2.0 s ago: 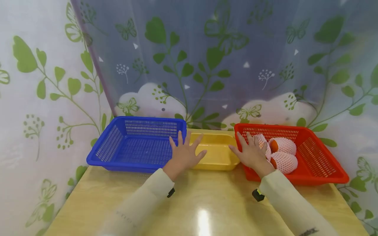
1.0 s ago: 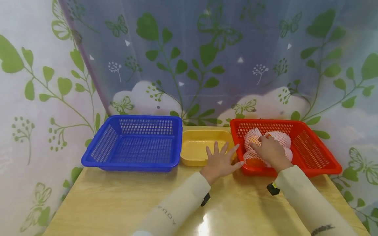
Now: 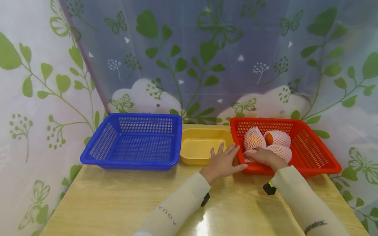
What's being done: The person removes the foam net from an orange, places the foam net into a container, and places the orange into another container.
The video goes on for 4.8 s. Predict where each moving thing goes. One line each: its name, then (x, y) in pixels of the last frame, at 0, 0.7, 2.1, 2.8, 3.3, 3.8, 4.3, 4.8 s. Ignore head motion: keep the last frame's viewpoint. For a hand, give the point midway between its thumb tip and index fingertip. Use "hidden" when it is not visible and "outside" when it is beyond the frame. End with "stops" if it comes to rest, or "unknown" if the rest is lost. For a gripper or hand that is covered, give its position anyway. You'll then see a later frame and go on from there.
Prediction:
orange: (251, 158) (254, 158) (252, 150) (230, 156) (216, 168) (211, 180) (209, 182) (207, 182)
white foam net: (249, 155) (252, 155) (251, 149) (230, 156) (216, 168) (210, 180) (208, 182) (207, 182)
right hand: (247, 150) (252, 145) (251, 141) (232, 153) (224, 160) (217, 172) (212, 174) (209, 172)

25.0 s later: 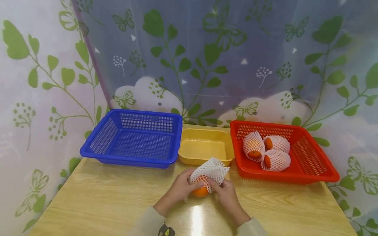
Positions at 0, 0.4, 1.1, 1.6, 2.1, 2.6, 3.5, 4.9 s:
white foam net: (210, 172) (209, 173) (204, 171) (208, 171) (211, 169) (211, 168) (209, 167) (199, 139)
right hand: (208, 175) (206, 175) (201, 175) (204, 175) (209, 170) (215, 168) (219, 164) (206, 137)

